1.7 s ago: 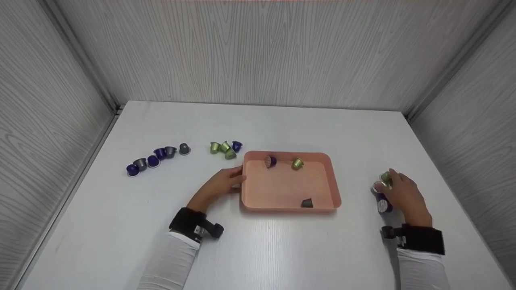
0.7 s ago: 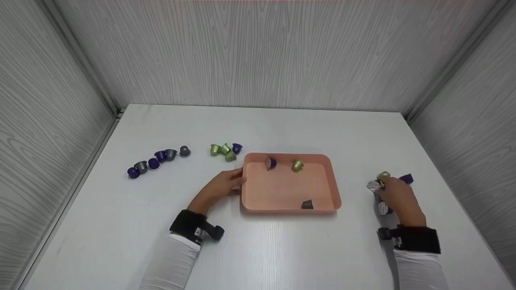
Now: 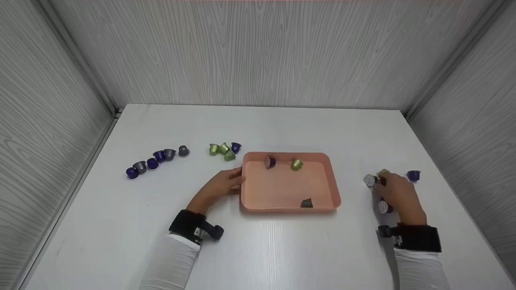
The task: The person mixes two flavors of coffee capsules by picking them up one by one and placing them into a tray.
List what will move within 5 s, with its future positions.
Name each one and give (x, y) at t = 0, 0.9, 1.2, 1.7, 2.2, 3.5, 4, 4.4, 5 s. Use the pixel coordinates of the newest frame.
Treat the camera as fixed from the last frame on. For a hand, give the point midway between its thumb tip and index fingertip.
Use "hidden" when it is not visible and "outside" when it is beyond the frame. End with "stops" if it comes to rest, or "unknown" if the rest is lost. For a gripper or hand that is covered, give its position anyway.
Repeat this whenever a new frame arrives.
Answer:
grey coffee capsule: (372, 180) (366, 172) (358, 166) (341, 158) (323, 156) (315, 167) stops
right hand: (372, 178) (360, 167) (351, 161) (335, 153) (317, 153) (312, 160) (318, 157) (325, 155) (345, 147)

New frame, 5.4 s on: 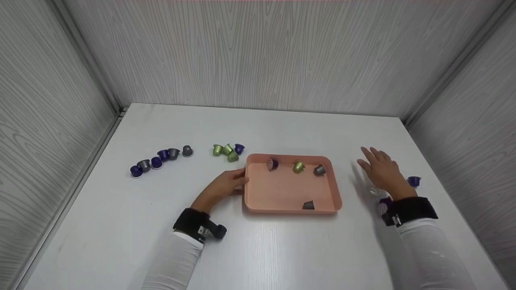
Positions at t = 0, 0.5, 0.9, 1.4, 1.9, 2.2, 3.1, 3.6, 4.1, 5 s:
green coffee capsule: (383, 179) (383, 179) (383, 179) (381, 180) (381, 180) (381, 181) (381, 178) (377, 169) (366, 164) (336, 166)
right hand: (357, 151) (370, 160) (377, 172) (378, 180) (380, 177) (378, 176) (379, 171) (372, 162) (360, 159) (329, 161)

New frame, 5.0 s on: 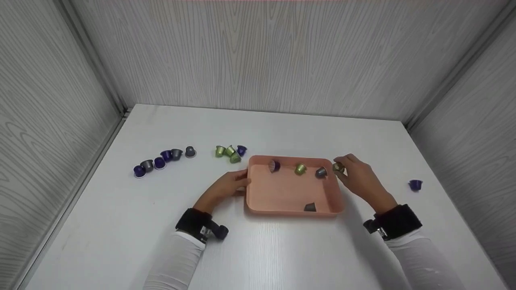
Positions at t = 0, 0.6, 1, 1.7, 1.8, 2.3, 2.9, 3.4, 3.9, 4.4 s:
green coffee capsule: (338, 168) (323, 174) (317, 180) (304, 190) (302, 191) (299, 197) stops
right hand: (331, 163) (315, 171) (310, 177) (297, 188) (296, 190) (295, 190) (308, 184) (321, 177) (334, 173) (348, 172)

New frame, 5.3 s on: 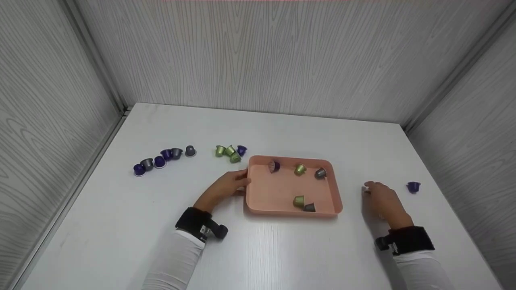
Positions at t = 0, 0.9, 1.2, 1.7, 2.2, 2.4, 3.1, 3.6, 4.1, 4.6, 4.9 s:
purple coffee capsule: (366, 189) (361, 186) (357, 179) (349, 174) (345, 173) (345, 173) (343, 172) (332, 176) (328, 182) (327, 187) (326, 188)
right hand: (361, 184) (354, 182) (349, 175) (342, 169) (338, 168) (338, 168) (336, 167) (323, 171) (319, 180) (319, 184) (320, 185)

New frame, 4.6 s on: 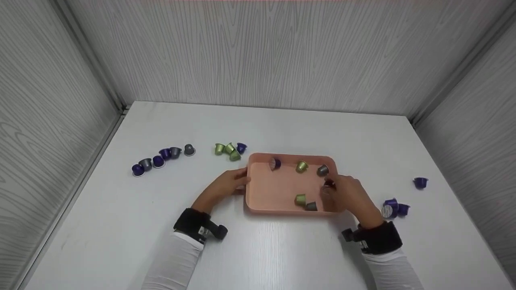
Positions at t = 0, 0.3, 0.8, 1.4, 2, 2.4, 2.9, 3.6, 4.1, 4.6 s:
purple coffee capsule: (389, 211) (389, 211) (389, 211) (389, 211) (389, 211) (389, 211) (389, 211) (383, 203) (379, 201) (373, 199)
right hand: (321, 182) (322, 183) (322, 181) (329, 176) (354, 178) (370, 178) (376, 192) (379, 199) (376, 196) (369, 194)

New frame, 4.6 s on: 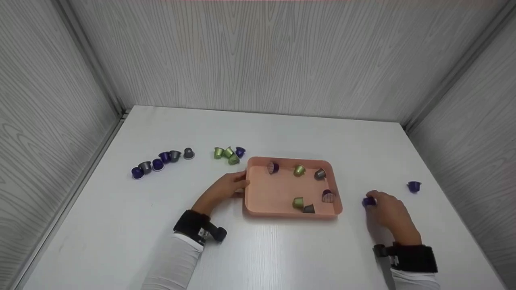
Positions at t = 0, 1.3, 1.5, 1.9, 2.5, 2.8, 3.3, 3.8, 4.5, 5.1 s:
purple coffee capsule: (368, 201) (347, 183) (337, 182) (318, 179) (305, 180) (303, 183) (298, 187) stops
right hand: (365, 197) (341, 182) (331, 181) (313, 178) (299, 179) (296, 182) (296, 178) (308, 181) (325, 189) (347, 189)

